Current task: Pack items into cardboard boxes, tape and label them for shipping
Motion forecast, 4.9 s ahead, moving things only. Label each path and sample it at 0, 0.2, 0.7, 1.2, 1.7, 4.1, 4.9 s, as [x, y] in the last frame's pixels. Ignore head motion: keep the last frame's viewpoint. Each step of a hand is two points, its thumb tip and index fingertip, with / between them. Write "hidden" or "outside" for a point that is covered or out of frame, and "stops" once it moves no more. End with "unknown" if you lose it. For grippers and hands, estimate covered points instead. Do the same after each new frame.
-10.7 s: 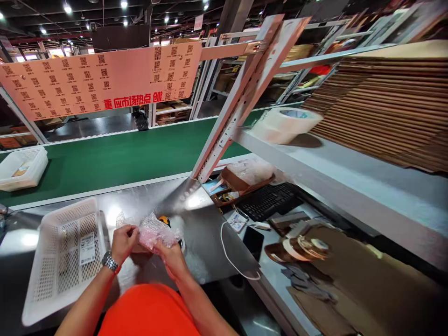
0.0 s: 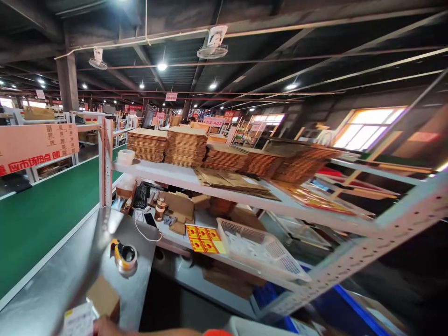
white shipping label: hidden [89, 320] [117, 295] [149, 267] [168, 260] [147, 289] [102, 305]

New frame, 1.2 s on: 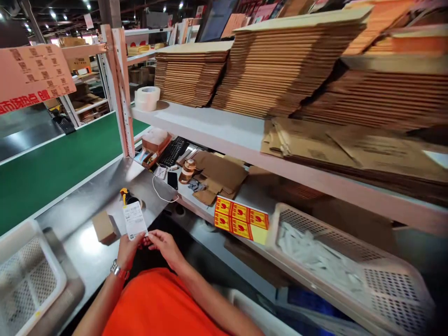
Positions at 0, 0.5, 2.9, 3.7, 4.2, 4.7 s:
white shipping label: [134, 220] [161, 221] [140, 232] [107, 227] [109, 227] [105, 230]
left hand: [147, 231]/[144, 238] [174, 230]/[168, 239] [123, 254]/[124, 263] [82, 264]/[88, 272] [71, 259]/[80, 267] [71, 253]/[81, 262]
right hand: [147, 233]/[144, 238] [176, 232]/[170, 239] [142, 235]/[149, 236] [115, 230]/[115, 233] [109, 222]/[112, 217] [106, 233]/[99, 222]

